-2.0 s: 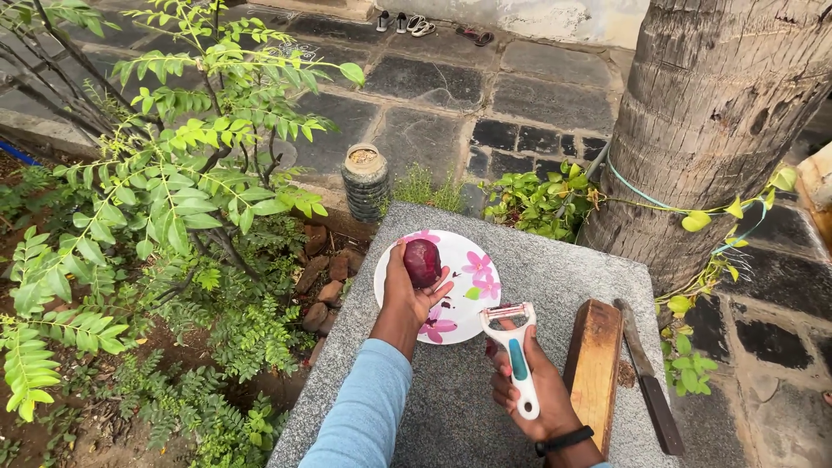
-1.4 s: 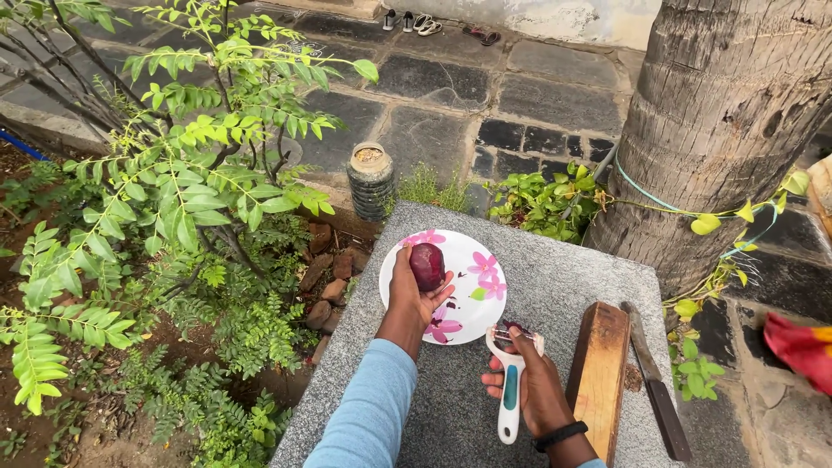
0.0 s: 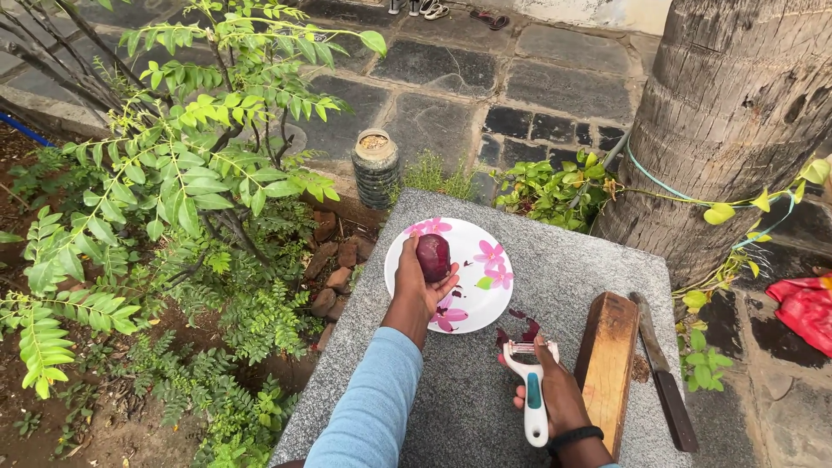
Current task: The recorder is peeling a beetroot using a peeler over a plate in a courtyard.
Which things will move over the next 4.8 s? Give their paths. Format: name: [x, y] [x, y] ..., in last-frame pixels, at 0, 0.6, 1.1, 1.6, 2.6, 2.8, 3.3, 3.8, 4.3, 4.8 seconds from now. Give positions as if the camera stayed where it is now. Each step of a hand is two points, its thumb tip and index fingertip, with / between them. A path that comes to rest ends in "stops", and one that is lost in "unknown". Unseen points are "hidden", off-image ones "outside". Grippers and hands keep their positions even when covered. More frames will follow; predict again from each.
white and teal peeler: [533, 383] [535, 390] [521, 368] [508, 324] [501, 306] [483, 307] [475, 307] [462, 307] [465, 313] [458, 326]
left hand: [413, 235]/[433, 246] [415, 235]/[434, 248] [413, 233]/[441, 250] [421, 236]/[445, 246] [414, 236]/[445, 238] [414, 232]/[439, 237] [415, 236]/[431, 240] [406, 243]/[429, 254] [411, 248]/[432, 256] [387, 252]/[408, 250]
right hand: [539, 340]/[523, 354] [527, 358]/[512, 355] [517, 354]/[505, 353] [499, 308]/[488, 296] [502, 273]/[483, 285] [488, 275]/[472, 293] [482, 274]/[468, 295] [472, 281]/[454, 305] [475, 288]/[455, 312] [474, 301]/[453, 331]

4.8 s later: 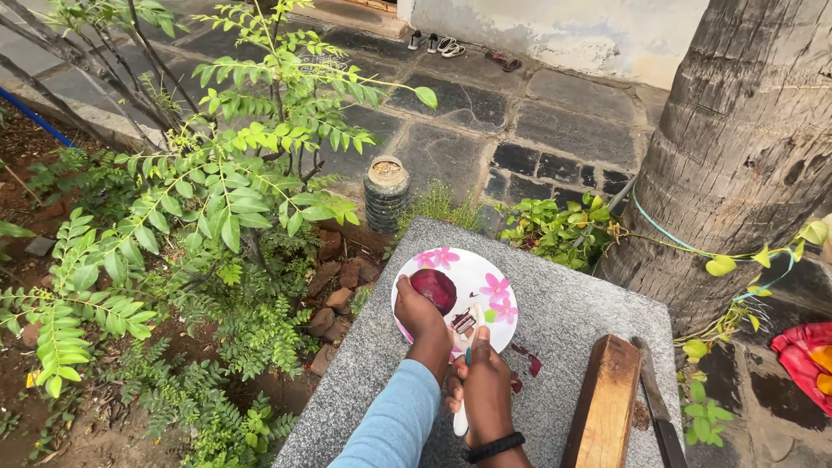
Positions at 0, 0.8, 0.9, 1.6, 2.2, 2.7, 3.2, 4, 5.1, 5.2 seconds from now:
dark red beetroot: [433, 291] [450, 283] [450, 284] [452, 286] [453, 286] [456, 286] [454, 286] [457, 286] [487, 293] [490, 295]
white and teal peeler: [468, 354] [547, 398] [549, 402] [555, 425] [555, 430] [551, 432] [549, 432] [599, 402] [553, 383] [562, 367]
left hand: [401, 275]/[421, 274] [422, 263]/[445, 259] [422, 264]/[444, 260] [427, 266]/[450, 262] [428, 266]/[450, 263] [429, 266]/[452, 263] [430, 266]/[452, 263] [429, 266]/[451, 263] [481, 267]/[484, 276] [484, 270]/[488, 279]
right hand: [485, 330]/[463, 358] [579, 369]/[525, 349] [576, 373]/[529, 362] [571, 389]/[547, 393] [561, 395]/[545, 404] [561, 391]/[539, 407] [551, 387]/[535, 414] [575, 399]/[580, 395] [527, 378]/[530, 380] [526, 363]/[546, 360]

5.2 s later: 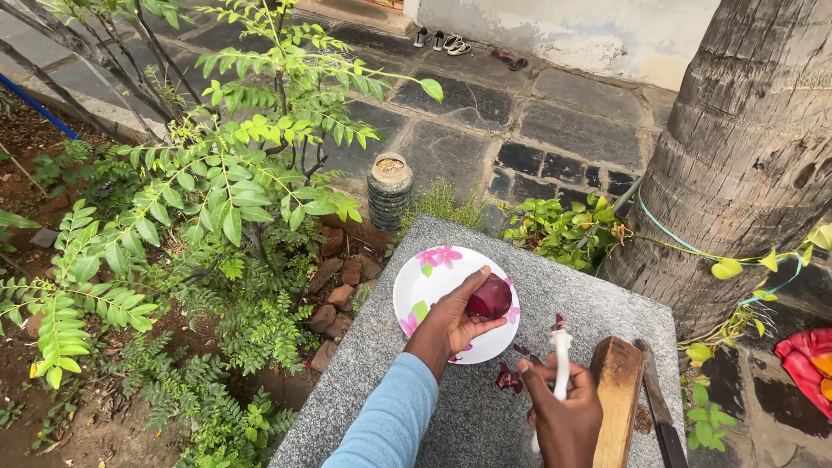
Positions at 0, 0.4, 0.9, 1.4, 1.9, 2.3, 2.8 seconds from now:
dark red beetroot: [489, 296] [498, 304] [496, 299] [487, 287] [496, 290] [488, 282] [500, 275]
white and teal peeler: [560, 371] [544, 322] [553, 326] [614, 373] [566, 361] [537, 334] [535, 317]
left hand: [483, 271]/[487, 281] [500, 278]/[501, 288] [493, 271]/[498, 278] [466, 259]/[493, 281] [471, 270]/[508, 279] [460, 246]/[498, 270] [482, 256]/[499, 262]
right hand: [524, 366]/[545, 363] [510, 323]/[542, 316] [525, 325]/[548, 320] [575, 364]/[599, 373] [548, 355]/[557, 364] [522, 327]/[552, 307] [527, 317]/[549, 292]

